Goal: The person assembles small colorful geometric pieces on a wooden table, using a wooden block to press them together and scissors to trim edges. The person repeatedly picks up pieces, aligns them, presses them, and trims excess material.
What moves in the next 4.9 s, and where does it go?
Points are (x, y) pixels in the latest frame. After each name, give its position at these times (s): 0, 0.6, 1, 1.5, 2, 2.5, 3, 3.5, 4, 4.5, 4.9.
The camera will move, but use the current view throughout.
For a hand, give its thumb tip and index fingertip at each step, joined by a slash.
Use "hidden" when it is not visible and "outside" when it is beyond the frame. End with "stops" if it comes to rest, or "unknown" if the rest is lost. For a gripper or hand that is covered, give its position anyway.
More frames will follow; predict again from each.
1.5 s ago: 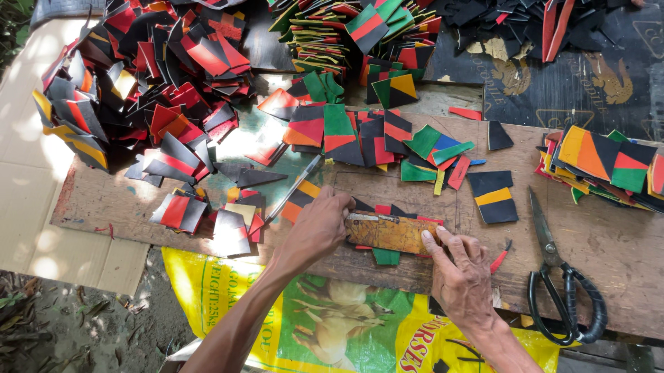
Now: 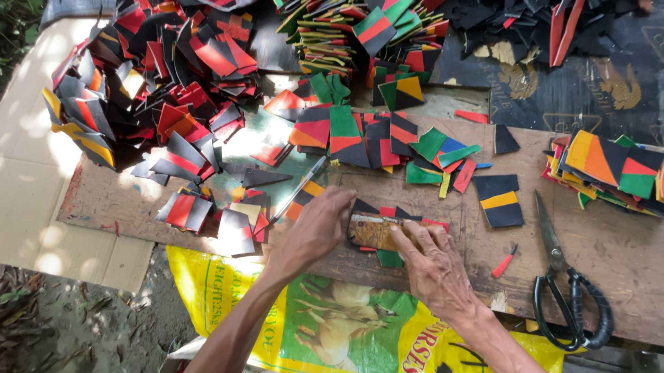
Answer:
left hand: (344, 211)/(353, 195) (349, 200)/(358, 197) (353, 201)/(362, 196) (332, 208)/(341, 196) (348, 235)/(358, 217) (349, 235)/(359, 211) (350, 235)/(359, 211) (349, 238)/(354, 205) (346, 247)/(343, 215) (368, 274)/(354, 240) (377, 284)/(358, 246)
right hand: (406, 258)/(394, 227) (415, 263)/(388, 230) (414, 263)/(388, 230) (414, 264)/(389, 231) (414, 261)/(406, 238) (452, 256)/(438, 244) (448, 258)/(442, 241) (456, 271)/(422, 238) (422, 262)/(390, 231) (407, 257)/(389, 232) (409, 256)/(392, 231)

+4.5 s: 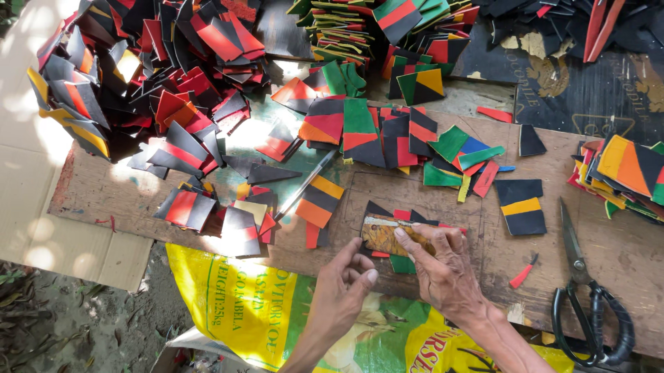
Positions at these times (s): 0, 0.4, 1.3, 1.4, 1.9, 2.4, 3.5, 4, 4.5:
left hand: (375, 275)/(359, 238) (385, 289)/(363, 244) (436, 344)/(453, 312) (415, 329)/(422, 299) (361, 278)/(367, 256) (345, 243)/(351, 214) (361, 237)/(360, 217) (383, 246)/(397, 223) (375, 242)/(418, 229)
right hand: (416, 258)/(398, 232) (418, 256)/(401, 231) (415, 253)/(398, 232) (416, 253)/(399, 232) (416, 261)/(392, 236) (409, 260)/(389, 235) (412, 262)/(387, 235) (406, 272)/(396, 239) (472, 267)/(480, 230)

